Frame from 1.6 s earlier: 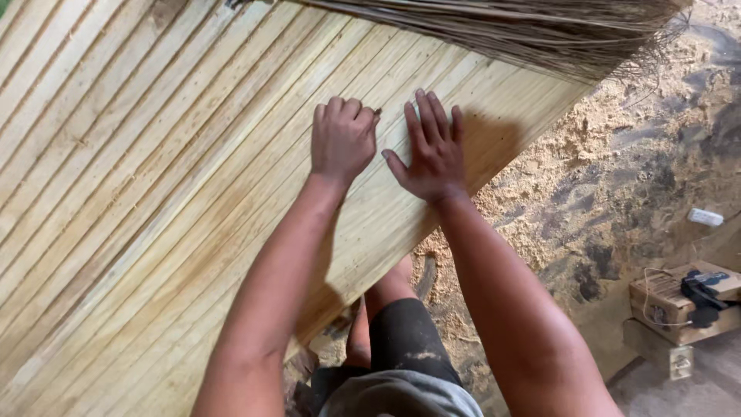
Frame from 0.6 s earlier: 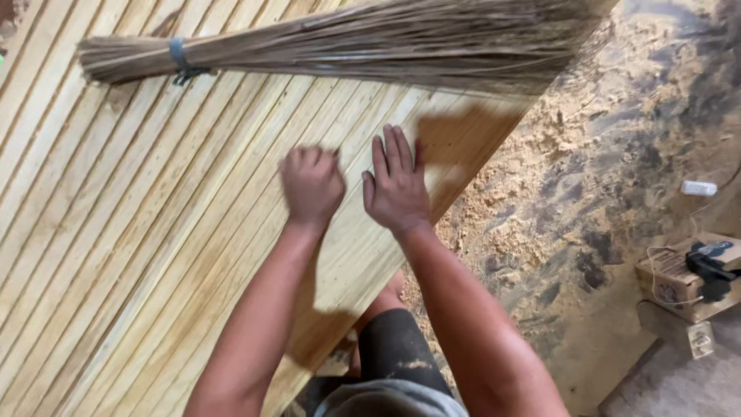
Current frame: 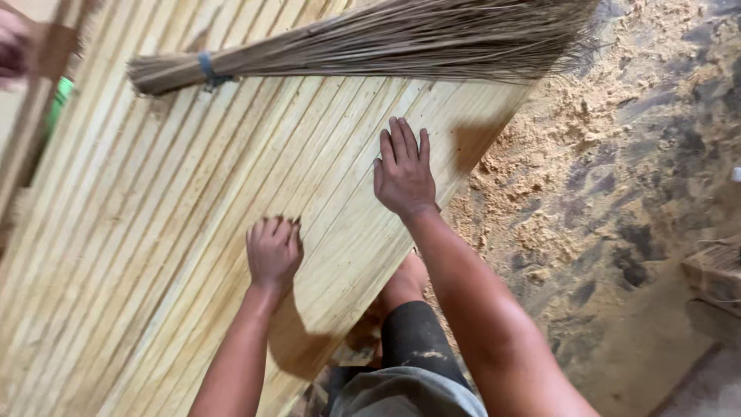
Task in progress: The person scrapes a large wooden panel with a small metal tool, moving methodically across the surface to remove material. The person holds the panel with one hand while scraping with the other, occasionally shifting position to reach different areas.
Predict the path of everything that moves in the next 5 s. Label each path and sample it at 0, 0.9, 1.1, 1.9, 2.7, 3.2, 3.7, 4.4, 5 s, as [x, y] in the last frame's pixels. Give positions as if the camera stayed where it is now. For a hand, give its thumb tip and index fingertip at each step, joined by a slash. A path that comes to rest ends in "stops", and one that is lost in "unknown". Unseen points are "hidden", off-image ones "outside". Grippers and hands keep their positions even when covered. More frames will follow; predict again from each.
small flat scraping tool: [296, 221] [392, 115] [368, 154] [406, 91] [358, 163] [388, 112] [306, 261] [411, 111] [403, 126]
left hand: [301, 225]/[295, 225] [390, 125]/[385, 126] [374, 150]/[370, 153] [401, 102]/[399, 106] [356, 169]/[353, 173] [382, 129]/[380, 129] [305, 266]/[297, 269] [406, 122]/[403, 122] [403, 131]/[399, 135]
right hand: [379, 166]/[387, 137] [419, 135]/[448, 102] [418, 133]/[448, 99] [419, 131]/[447, 99] [417, 133]/[446, 100] [416, 133]/[446, 99] [414, 137]/[444, 104] [419, 136]/[447, 102] [422, 135]/[447, 102]

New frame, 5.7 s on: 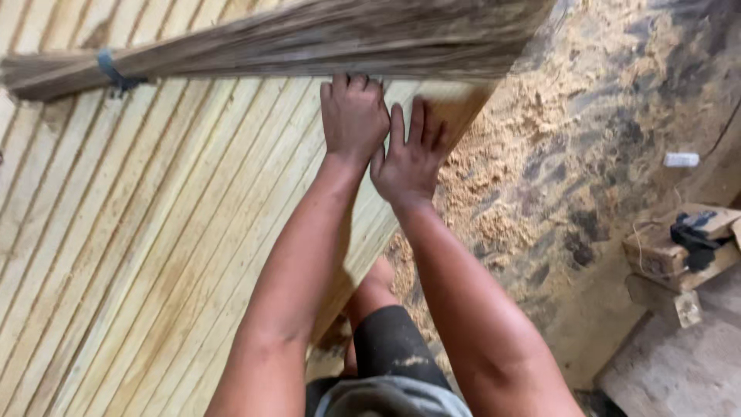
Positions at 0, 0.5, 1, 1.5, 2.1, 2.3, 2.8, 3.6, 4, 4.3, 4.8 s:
small flat scraping tool: [380, 81] [360, 124] [345, 147] [329, 171] [377, 101] [377, 97] [378, 110] [408, 52] [424, 20] outside outside
stick broom with blue tie: [278, 44] [278, 44] outside outside hidden hidden hidden hidden hidden hidden hidden
left hand: [378, 100]/[375, 100] [360, 136]/[359, 132] outside [336, 182]/[327, 187] [378, 105]/[372, 105] [380, 104]/[372, 107] [380, 108]/[375, 105] outside/[440, 5] [427, 30]/[422, 32] outside outside
right hand: [381, 147]/[401, 108] [377, 137]/[401, 102] [379, 139]/[402, 105] [380, 143]/[403, 111] [453, 45]/[499, 12] [457, 45]/[504, 15] [458, 42]/[507, 11] [459, 45]/[508, 14] [461, 39]/[508, 9] stops

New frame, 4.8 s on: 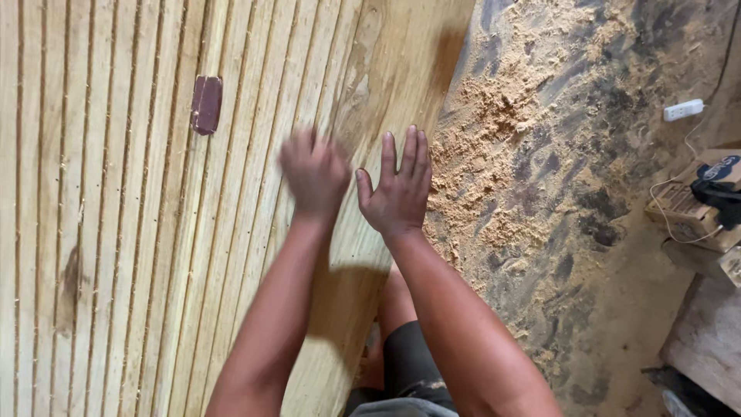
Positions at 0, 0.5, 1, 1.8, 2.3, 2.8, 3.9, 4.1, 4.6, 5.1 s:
small flat scraping tool: [346, 72] [341, 101] [358, 68] [364, 70] [349, 74] outside outside outside outside outside
left hand: [332, 141]/[326, 145] [345, 101]/[339, 104] [356, 72]/[351, 82] [358, 73]/[355, 69] [352, 90]/[349, 90] outside outside outside outside outside
right hand: [360, 169]/[391, 134] [364, 168]/[396, 131] [366, 168]/[395, 127] [369, 169]/[395, 128] [409, 113]/[436, 77] outside outside outside outside outside

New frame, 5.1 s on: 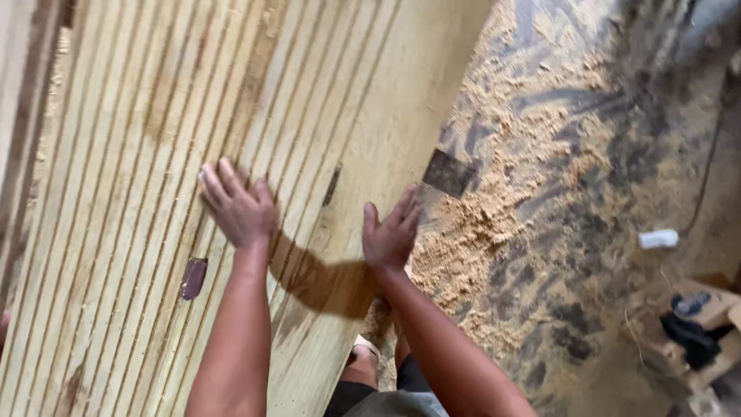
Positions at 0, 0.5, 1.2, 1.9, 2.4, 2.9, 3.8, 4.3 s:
small flat scraping tool: [332, 185] [335, 168] [361, 96] [351, 129] [356, 117] [358, 101] [372, 69] [380, 51]
left hand: [260, 168]/[219, 153] [255, 177]/[213, 159] [255, 179]/[214, 161] [253, 177]/[214, 159] [255, 178]/[214, 159] [254, 177]/[213, 159] [248, 178]/[212, 159] [249, 180]/[214, 162]
right hand: [367, 202]/[417, 182] [328, 177]/[337, 186] [361, 100]/[362, 95] [348, 137]/[350, 142] [355, 123]/[360, 122] [358, 102]/[360, 100] [386, 45]/[389, 51] [380, 62]/[383, 69]

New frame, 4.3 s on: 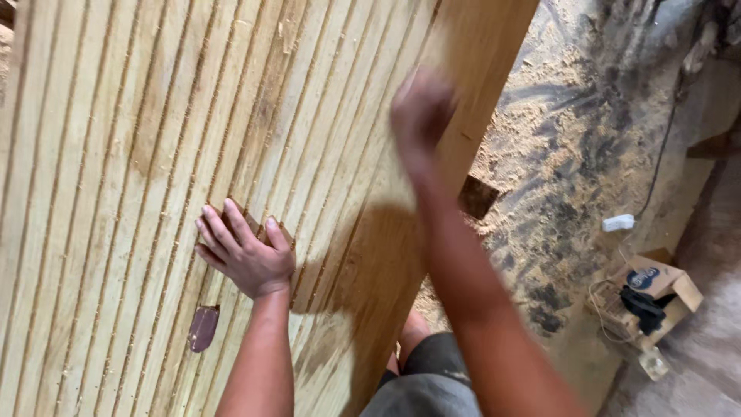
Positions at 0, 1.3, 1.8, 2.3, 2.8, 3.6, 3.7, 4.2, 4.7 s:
small flat scraping tool: [416, 70] [380, 173] [391, 121] [399, 122] [389, 127] [382, 187] [370, 209] [365, 242] [346, 258]
left hand: [269, 219]/[226, 201] [260, 218]/[216, 199] [256, 220]/[220, 208] [403, 179]/[373, 179] [342, 314]/[335, 346] [350, 350]/[347, 392] [352, 352]/[348, 395] [352, 349]/[351, 394] [351, 346]/[351, 389]
right hand: [413, 80]/[414, 87] [391, 176]/[383, 171] [401, 120]/[398, 115] [407, 127]/[404, 119] [394, 122]/[394, 121] [377, 185]/[378, 191] [375, 202]/[377, 206] [364, 243]/[362, 242] [349, 253]/[353, 252]

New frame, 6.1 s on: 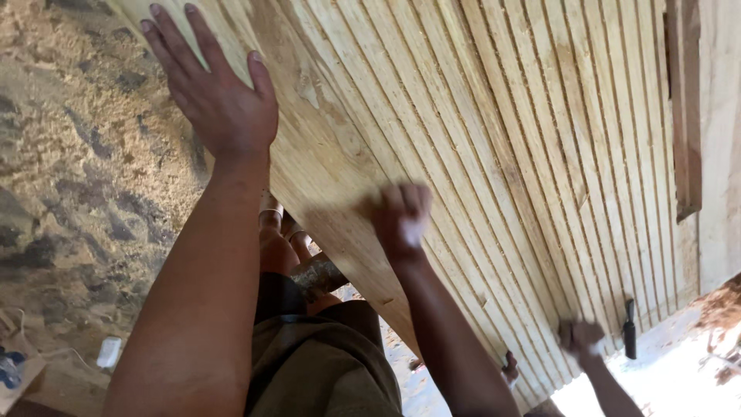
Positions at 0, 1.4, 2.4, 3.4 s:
small flat scraping tool: hidden [432, 215] [420, 196] [415, 187]
right hand: [384, 191]/[381, 190] [432, 213]/[434, 211] [424, 202]/[423, 205] [416, 190]/[417, 191]

